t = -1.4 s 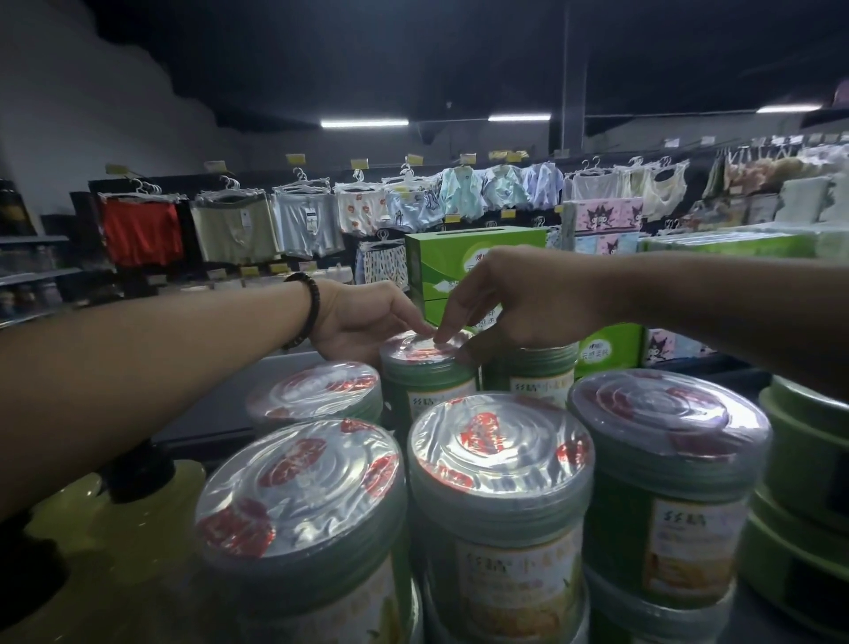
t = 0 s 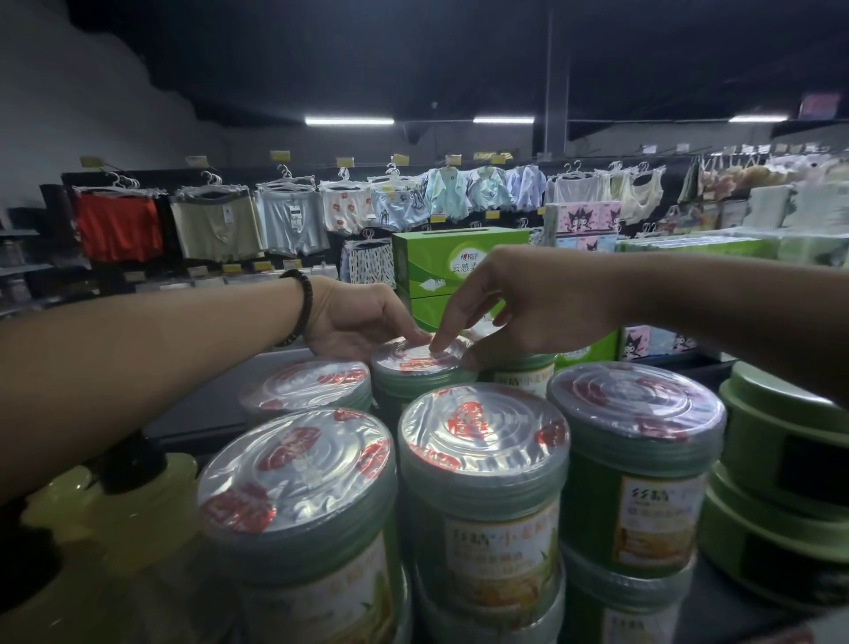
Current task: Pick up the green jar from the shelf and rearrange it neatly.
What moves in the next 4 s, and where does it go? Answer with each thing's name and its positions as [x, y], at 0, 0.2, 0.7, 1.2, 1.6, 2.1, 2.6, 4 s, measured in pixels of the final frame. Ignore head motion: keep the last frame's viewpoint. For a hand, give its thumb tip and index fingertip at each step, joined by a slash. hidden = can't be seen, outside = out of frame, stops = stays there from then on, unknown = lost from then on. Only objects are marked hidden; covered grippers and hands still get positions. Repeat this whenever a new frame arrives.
green jar with shiny wrapped lid: [516, 370] [516, 370] [516, 370] [516, 370] [516, 370] [526, 357] [527, 359] [542, 367]
left hand: [426, 350]/[443, 369] [427, 349]/[442, 367] [425, 352]/[430, 363] [425, 355]/[438, 370] [426, 359]/[415, 384] [505, 316]/[502, 353] [503, 325]/[515, 354] [529, 347]/[522, 364]
right hand: [460, 360]/[430, 350] [464, 359]/[433, 352] [476, 354]/[441, 351] [480, 359]/[442, 352] [505, 323]/[480, 310] [532, 337]/[505, 314] [539, 345]/[514, 330] [577, 354]/[548, 344]

